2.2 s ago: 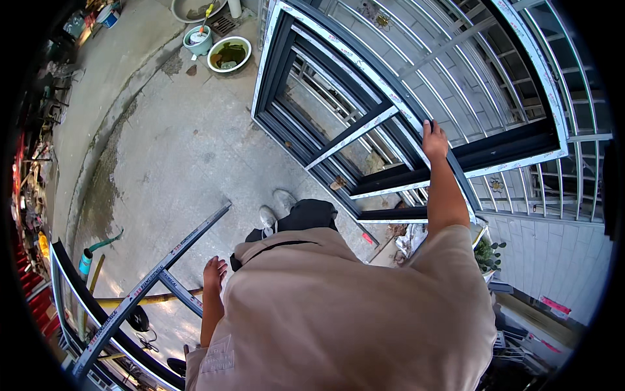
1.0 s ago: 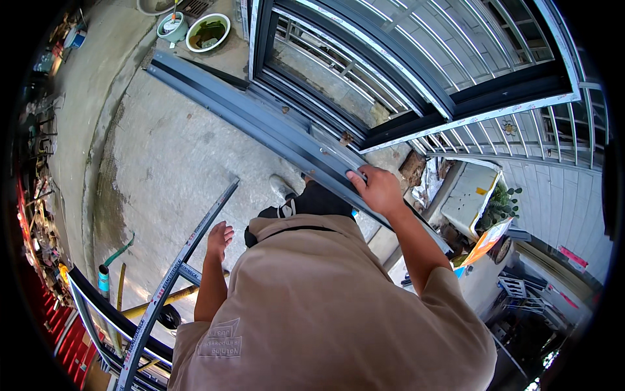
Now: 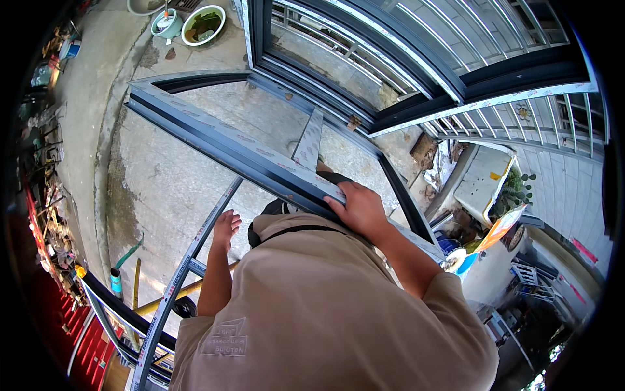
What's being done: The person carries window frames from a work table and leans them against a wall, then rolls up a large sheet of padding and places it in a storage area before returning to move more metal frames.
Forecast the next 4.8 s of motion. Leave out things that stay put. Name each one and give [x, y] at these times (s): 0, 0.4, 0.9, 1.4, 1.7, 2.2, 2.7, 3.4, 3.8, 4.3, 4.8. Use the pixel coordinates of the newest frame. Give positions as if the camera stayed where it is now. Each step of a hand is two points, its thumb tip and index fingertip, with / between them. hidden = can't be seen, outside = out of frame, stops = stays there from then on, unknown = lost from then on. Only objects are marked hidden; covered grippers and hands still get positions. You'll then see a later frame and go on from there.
dark grey metal window frame with a central bar: [307, 149] [308, 147] [310, 146] [305, 143] [312, 121] [330, 103] [309, 115] [262, 84] [180, 82] [113, 90] [78, 101]
left hand: [231, 212]/[234, 211] [231, 210]/[234, 209] [231, 209]/[234, 208] [233, 208]/[237, 206] [236, 212]/[240, 211] [240, 231]/[244, 229] [241, 226]/[246, 224] [225, 201]/[231, 200] [201, 192]/[208, 190] [136, 178]/[141, 176] [131, 189]/[135, 185]
right hand: [330, 201]/[344, 192] [329, 201]/[342, 190] [329, 200]/[341, 191] [347, 175]/[361, 163] [378, 133]/[391, 125] [406, 89]/[418, 91] [323, 76]/[334, 73] [298, 66]/[319, 84] [201, 64]/[242, 70] [111, 74]/[143, 67] [74, 88]/[95, 76]

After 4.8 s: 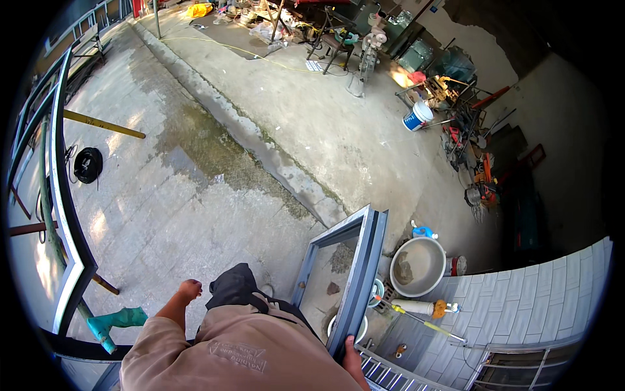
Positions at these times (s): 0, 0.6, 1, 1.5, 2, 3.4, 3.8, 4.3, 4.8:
dark grey metal window frame with a central bar: [337, 288] [342, 185] [340, 132] [321, 81] [301, 36] outside outside outside outside
left hand: [200, 285]/[203, 289] [225, 191]/[224, 195] [241, 153]/[240, 158] [231, 136]/[233, 142] [237, 66]/[237, 71] [201, 27]/[201, 30] [204, 30]/[206, 32] [175, 11]/[175, 14] [175, 13]/[177, 15]
right hand: [352, 336]/[342, 352] [363, 222]/[359, 250] [364, 153]/[365, 181] [345, 87]/[347, 107] [324, 34]/[323, 49] outside outside outside outside

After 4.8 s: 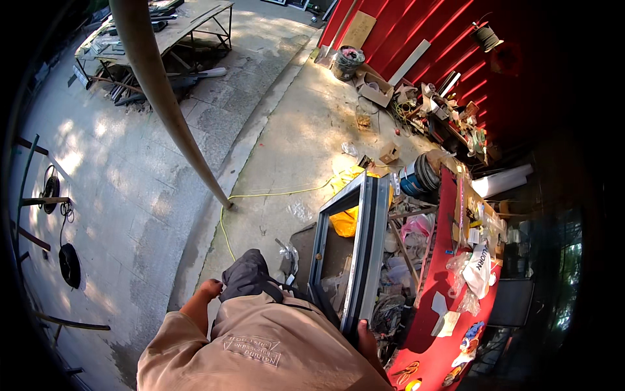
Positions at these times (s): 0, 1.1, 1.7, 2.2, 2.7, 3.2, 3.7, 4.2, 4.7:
dark grey metal window frame with a central bar: [344, 259] [338, 52] [324, 15] outside outside outside outside outside outside
left hand: [222, 284]/[223, 288] [238, 123]/[238, 128] [259, 44]/[260, 48] [258, 47]/[259, 50] [243, 16]/[244, 18] [243, 15]/[244, 17] outside outside outside
right hand: [362, 321]/[356, 331] [363, 64]/[362, 84] [347, 17]/[348, 30] outside/[331, 6] outside outside outside outside outside

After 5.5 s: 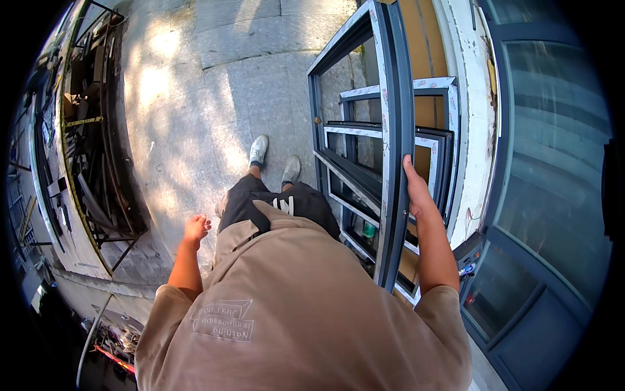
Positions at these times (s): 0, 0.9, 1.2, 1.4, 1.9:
dark grey metal window frame with a central bar: [353, 171] [381, 177] [383, 175] [384, 175] [395, 181]
left hand: [205, 215]/[207, 215] [212, 183]/[215, 184] [209, 185]/[211, 186] [208, 181]/[210, 182] [211, 172]/[212, 172]
right hand: [409, 159]/[392, 170] [424, 208]/[440, 200] [430, 204]/[447, 199] [430, 202]/[448, 199] [382, 212]/[392, 202]

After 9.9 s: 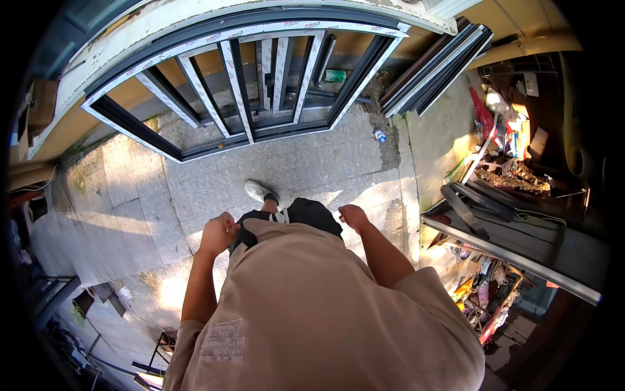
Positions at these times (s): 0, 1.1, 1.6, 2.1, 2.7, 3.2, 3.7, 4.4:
left hand: [236, 227]/[229, 226] [252, 247]/[252, 247] [261, 263]/[262, 263] [259, 262]/[260, 262] [259, 255]/[260, 255] [254, 250]/[256, 252] [234, 194]/[233, 194] [208, 51]/[206, 31]
right hand: [339, 211]/[339, 216] [356, 278]/[353, 279] [364, 254]/[360, 255] [360, 259]/[358, 263] [360, 267]/[359, 272] [358, 259]/[354, 265] [350, 250]/[348, 254] [344, 245]/[341, 246]

